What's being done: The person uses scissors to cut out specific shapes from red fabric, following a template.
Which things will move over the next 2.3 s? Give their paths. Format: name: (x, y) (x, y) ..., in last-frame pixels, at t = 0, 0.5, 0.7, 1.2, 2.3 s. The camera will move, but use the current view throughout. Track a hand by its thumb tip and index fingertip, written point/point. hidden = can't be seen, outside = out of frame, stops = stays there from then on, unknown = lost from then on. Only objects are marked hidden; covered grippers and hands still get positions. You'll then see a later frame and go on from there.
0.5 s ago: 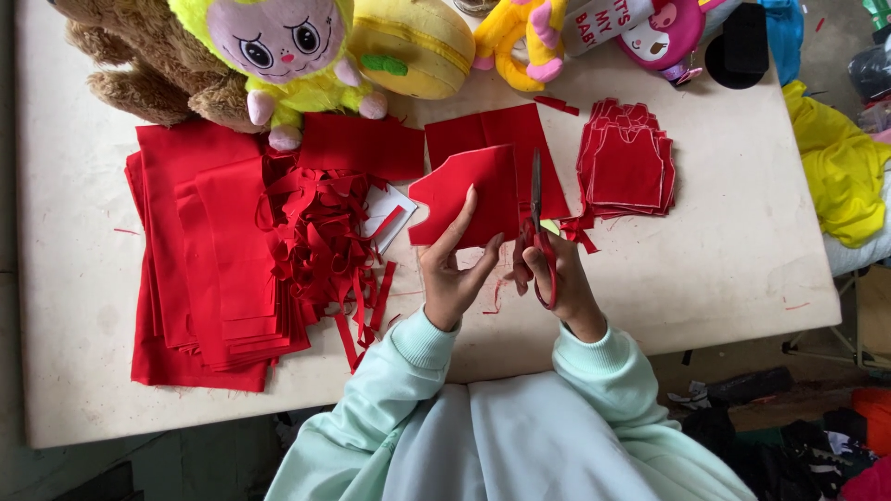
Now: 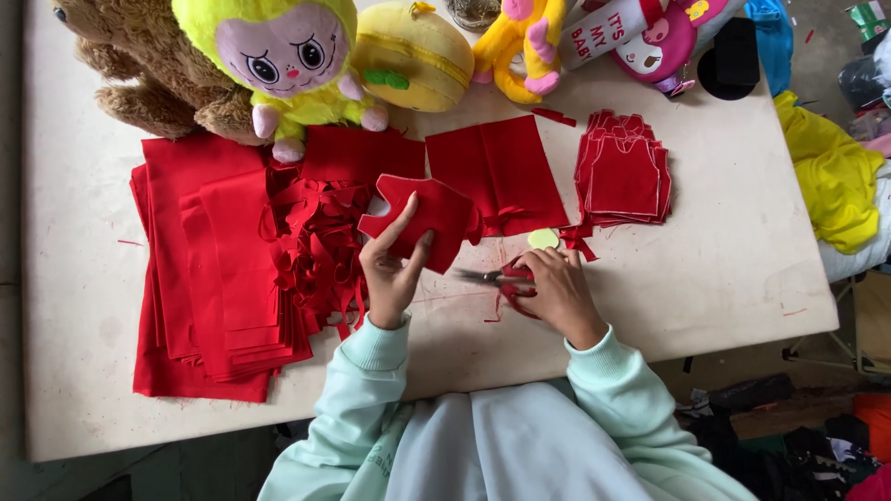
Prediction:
red vest-shaped fabric cutout: (420, 220) (476, 257) (518, 241) (629, 167) (623, 168)
left hand: (432, 233)/(412, 196) (492, 265)/(444, 177) (515, 250)/(479, 178) (472, 247)/(475, 249) (411, 238)/(388, 194)
right hand: (513, 300)/(517, 270) (527, 255)/(499, 251) (534, 233)/(547, 225) (626, 170)/(650, 161) (551, 260)/(557, 236)

